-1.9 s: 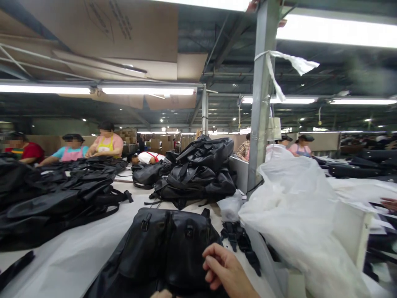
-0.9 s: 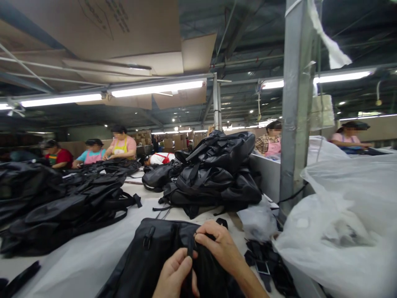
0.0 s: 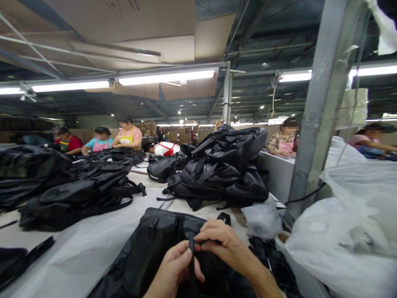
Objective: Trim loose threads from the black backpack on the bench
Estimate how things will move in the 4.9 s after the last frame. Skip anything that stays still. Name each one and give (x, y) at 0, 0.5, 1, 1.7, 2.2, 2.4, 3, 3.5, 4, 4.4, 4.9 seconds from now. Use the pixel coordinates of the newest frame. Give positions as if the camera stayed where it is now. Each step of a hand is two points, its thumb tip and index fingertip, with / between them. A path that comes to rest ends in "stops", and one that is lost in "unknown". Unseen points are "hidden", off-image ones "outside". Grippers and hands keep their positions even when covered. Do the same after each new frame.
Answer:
left hand: (194, 248)/(199, 252) (196, 255)/(198, 269) unknown
right hand: (201, 245)/(195, 245) (202, 239)/(197, 237) (204, 242)/(197, 238) (200, 245)/(203, 257) (210, 249)/(202, 250) (210, 254)/(197, 254) (205, 259)/(202, 255) (204, 257)/(202, 253) (204, 256)/(201, 252) (208, 255)/(202, 254) (201, 241)/(212, 247)

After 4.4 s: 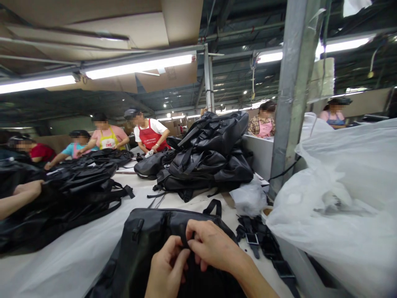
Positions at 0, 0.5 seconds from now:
left hand: (188, 247)/(188, 252) (190, 251)/(181, 263)
right hand: (196, 245)/(190, 246) (188, 233)/(198, 237)

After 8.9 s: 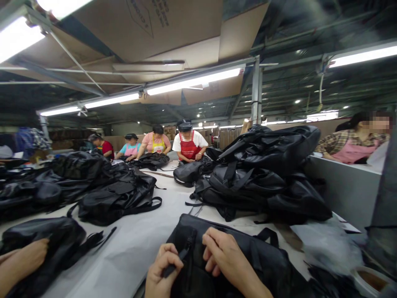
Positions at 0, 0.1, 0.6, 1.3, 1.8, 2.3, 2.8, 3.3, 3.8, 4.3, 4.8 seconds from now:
black backpack with two buckled front pockets: (212, 270) (213, 269) (212, 270) (213, 269) (212, 269) (211, 268) (211, 269) (210, 269) (208, 267) (205, 273) (204, 272)
left hand: (183, 262)/(181, 270) (183, 265)/(181, 275) (178, 281)/(183, 291) (183, 274)/(183, 278) (178, 272)/(178, 277) (178, 270)/(177, 277) (187, 248)/(183, 255) (190, 250)/(187, 260) (193, 250)/(196, 260) (187, 257)/(194, 259) (187, 258)/(194, 256)
right hand: (201, 234)/(201, 249) (200, 237)/(200, 247) (192, 243)/(195, 230) (191, 243)/(194, 232) (191, 246)/(187, 242) (192, 249)/(186, 244) (193, 251)/(185, 247) (193, 243)/(187, 242) (191, 241)/(195, 240) (188, 257)/(196, 247) (188, 246)/(199, 246)

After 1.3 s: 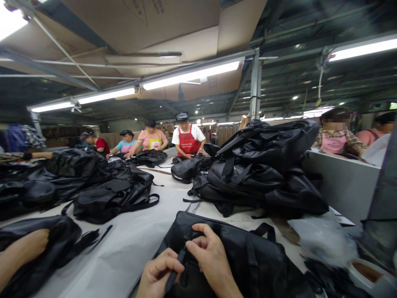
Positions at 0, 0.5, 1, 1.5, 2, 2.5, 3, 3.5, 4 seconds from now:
black backpack with two buckled front pockets: (210, 267) (209, 266) (208, 265) (208, 266) (207, 266) (205, 264) (202, 270) (201, 269) (201, 266)
left hand: (179, 272)/(179, 276) (174, 270)/(175, 275) (174, 269)/(173, 275) (183, 245)/(179, 252) (186, 247)/(184, 257) (190, 248)/(193, 257) (184, 254)/(191, 256) stops
right hand: (188, 241)/(191, 229) (187, 243)/(183, 239) (189, 246)/(182, 241) (190, 248)/(181, 244) (189, 240)/(184, 239) (187, 238)/(191, 237) (185, 254)/(193, 244) (185, 244)/(196, 243) (186, 259)/(184, 243)

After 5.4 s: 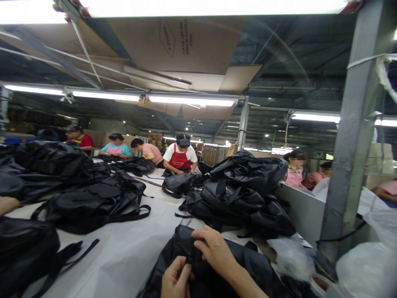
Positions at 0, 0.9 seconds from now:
black backpack with two buckled front pockets: (207, 276) (216, 278)
right hand: (197, 245)/(192, 243) (235, 222)/(234, 225)

